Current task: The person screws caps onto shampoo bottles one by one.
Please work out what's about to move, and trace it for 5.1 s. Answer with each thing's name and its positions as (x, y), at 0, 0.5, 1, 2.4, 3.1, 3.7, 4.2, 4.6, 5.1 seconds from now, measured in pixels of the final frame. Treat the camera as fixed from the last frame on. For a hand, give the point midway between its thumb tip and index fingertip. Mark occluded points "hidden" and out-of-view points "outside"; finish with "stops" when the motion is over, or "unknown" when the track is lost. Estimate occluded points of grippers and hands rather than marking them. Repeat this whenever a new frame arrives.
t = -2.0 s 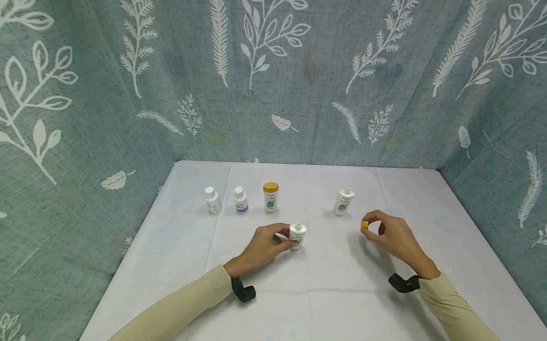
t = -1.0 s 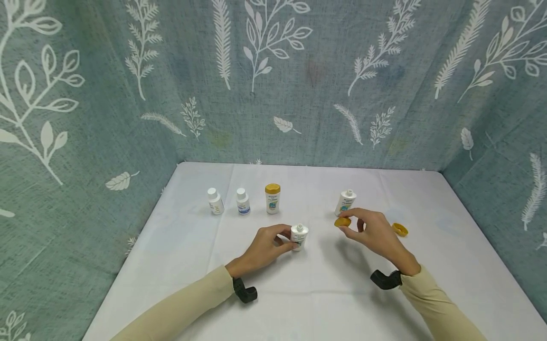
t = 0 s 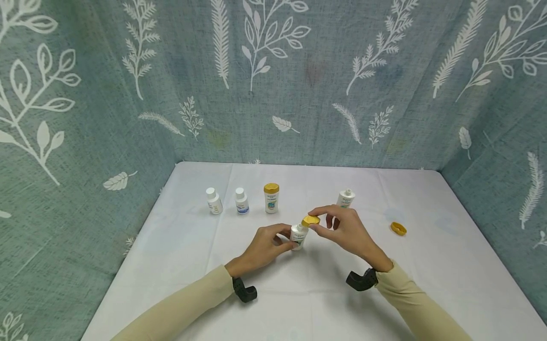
gold bottle cap: (310, 221) (301, 223) stops
right hand: (300, 221) (290, 224) stops

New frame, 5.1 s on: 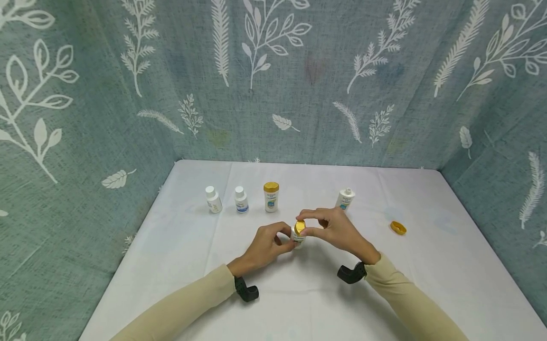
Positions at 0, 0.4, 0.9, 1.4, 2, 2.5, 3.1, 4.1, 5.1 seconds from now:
white shampoo bottle: (297, 236) (297, 236) (297, 236) (296, 237) (296, 236) (297, 235) (297, 235) (302, 223) (304, 201)
gold bottle cap: (300, 226) (301, 226) (300, 225) (299, 225) (299, 224) (300, 225) (300, 225) (305, 213) (306, 190)
left hand: (285, 239) (285, 239) (286, 239) (285, 239) (285, 240) (286, 239) (285, 239) (289, 226) (292, 201)
right hand: (290, 227) (288, 228) (289, 227) (288, 227) (287, 227) (289, 228) (290, 229) (298, 221) (299, 196)

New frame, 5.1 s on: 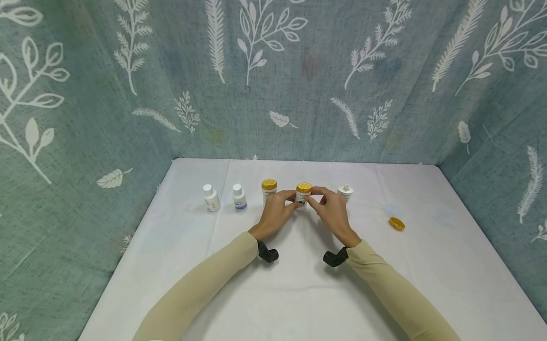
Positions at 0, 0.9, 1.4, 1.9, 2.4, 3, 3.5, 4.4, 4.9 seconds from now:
white shampoo bottle: (344, 194) (344, 194) (344, 194) (344, 194) (344, 194) (342, 197) (342, 197) (337, 200) (318, 211)
left hand: (290, 198) (289, 199) (285, 204) (294, 211) (317, 209) (327, 201) (327, 201) (325, 206) (306, 218)
right hand: (297, 194) (296, 193) (299, 197) (313, 204) (338, 202) (341, 194) (340, 190) (334, 195) (316, 207)

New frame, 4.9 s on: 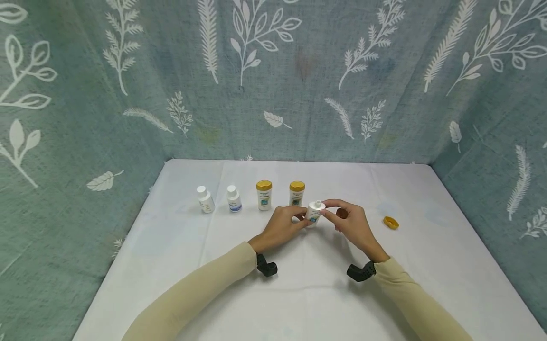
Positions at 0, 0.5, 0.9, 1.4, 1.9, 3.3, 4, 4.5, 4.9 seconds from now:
white shampoo bottle: (315, 212) (295, 224) (290, 230) stops
gold bottle cap: (391, 223) (391, 223) (391, 223) (391, 223) (391, 223) (390, 223) (390, 222) (386, 221) (376, 219)
left hand: (302, 219) (284, 229) (280, 234) stops
right hand: (311, 208) (293, 218) (288, 223) (287, 225) (303, 221) (375, 219) (378, 221) (374, 220) (362, 219)

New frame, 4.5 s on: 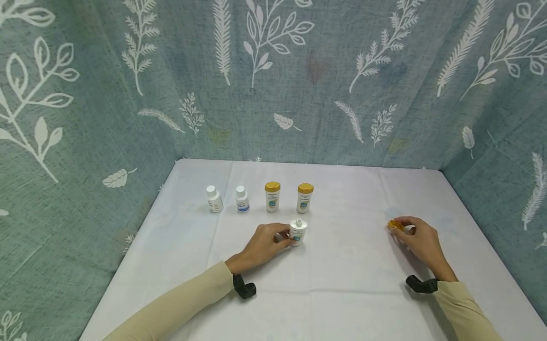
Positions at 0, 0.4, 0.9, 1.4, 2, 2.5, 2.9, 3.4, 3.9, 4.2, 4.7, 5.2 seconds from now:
gold bottle cap: (396, 225) (385, 224) (367, 221) (350, 219) (338, 219) (331, 217) (322, 216) (308, 217) (299, 221) stops
right hand: (383, 224) (371, 223) (355, 222) (338, 220) (325, 221) (316, 219) (311, 217) (298, 217) (289, 221) stops

